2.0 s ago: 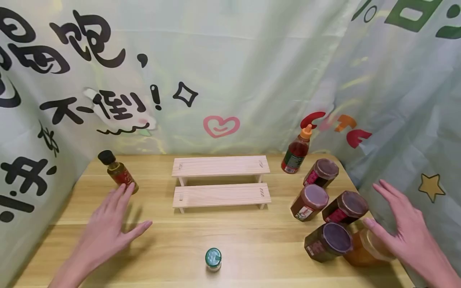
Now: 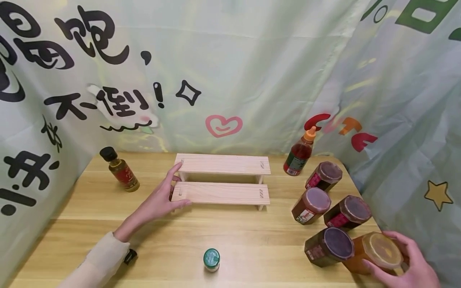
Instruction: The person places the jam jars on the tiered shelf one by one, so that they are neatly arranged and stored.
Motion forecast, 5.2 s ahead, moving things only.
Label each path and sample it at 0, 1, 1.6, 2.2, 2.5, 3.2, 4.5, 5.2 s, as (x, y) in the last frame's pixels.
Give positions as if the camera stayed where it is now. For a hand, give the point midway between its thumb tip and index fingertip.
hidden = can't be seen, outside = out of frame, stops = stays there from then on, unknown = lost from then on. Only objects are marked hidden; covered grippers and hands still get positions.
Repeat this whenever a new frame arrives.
orange honey jar: (372, 254) (394, 233) (382, 203) (339, 182) (317, 174) (265, 150) (207, 149) (202, 149)
right hand: (383, 250) (406, 224) (393, 194) (348, 174) (322, 167) (270, 141) (209, 140) (203, 140)

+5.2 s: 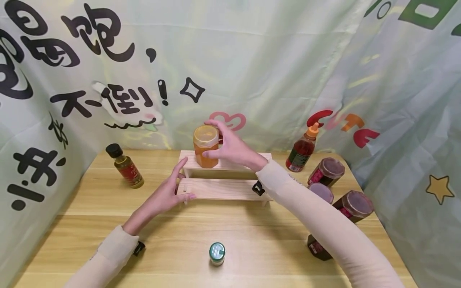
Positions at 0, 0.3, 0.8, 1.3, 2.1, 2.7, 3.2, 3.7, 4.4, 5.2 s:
dark purple jam jar: (320, 247) (320, 247) (320, 247) (320, 247) (320, 247) (320, 247) (347, 242) (344, 240) (330, 231) (316, 203)
right hand: (207, 137) (212, 133) (239, 134) (280, 147) (334, 201) (331, 228) (336, 237) (338, 238) (330, 230) (320, 200)

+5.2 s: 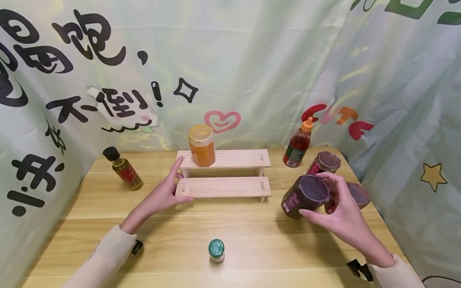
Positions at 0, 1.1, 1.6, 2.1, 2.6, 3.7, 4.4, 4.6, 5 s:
dark purple jam jar: (305, 197) (275, 157) (256, 147) (247, 146) (245, 145) stops
right hand: (315, 195) (282, 152) (262, 142) (252, 140) (248, 139) (276, 142) (318, 157) (328, 165) (355, 180)

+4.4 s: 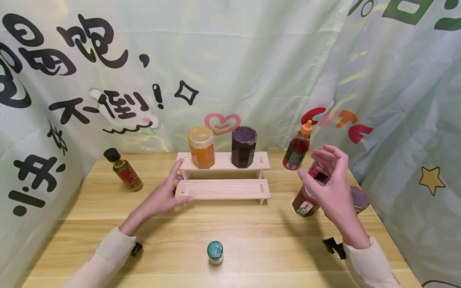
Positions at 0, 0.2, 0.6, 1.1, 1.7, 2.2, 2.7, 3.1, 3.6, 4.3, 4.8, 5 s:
dark red jam jar with pink label: (357, 201) (357, 201) (357, 201) (357, 201) (349, 205) (349, 204) (352, 204) (357, 199) (360, 185) (327, 175) (298, 174) (288, 175)
right hand: (317, 159) (326, 167) (354, 183) (363, 196) (357, 202) (356, 201) (364, 201) (372, 196) (375, 184) (341, 173) (310, 172) (300, 171)

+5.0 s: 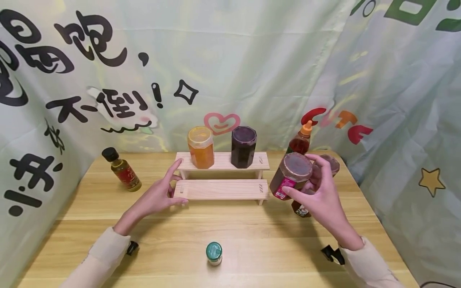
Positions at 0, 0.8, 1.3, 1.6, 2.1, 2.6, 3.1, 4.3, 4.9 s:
dark red jam jar with pink label: (290, 177) (254, 179) (229, 180) (216, 181) (202, 182) (195, 181) (193, 180) stops
right hand: (300, 172) (263, 177) (237, 179) (223, 180) (208, 180) (201, 180) (203, 182) (204, 181) (220, 183)

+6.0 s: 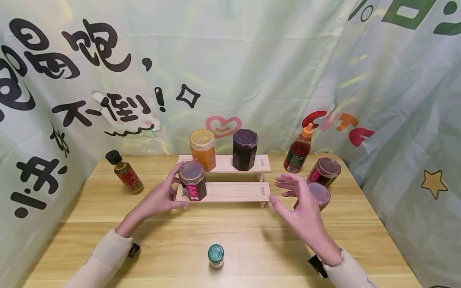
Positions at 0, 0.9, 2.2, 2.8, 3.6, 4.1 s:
red jam jar with white label: (317, 198) (317, 198) (312, 201) (312, 202) (309, 201) (295, 197)
right hand: (280, 187) (316, 193) (319, 197) (319, 198) (318, 200) (303, 196)

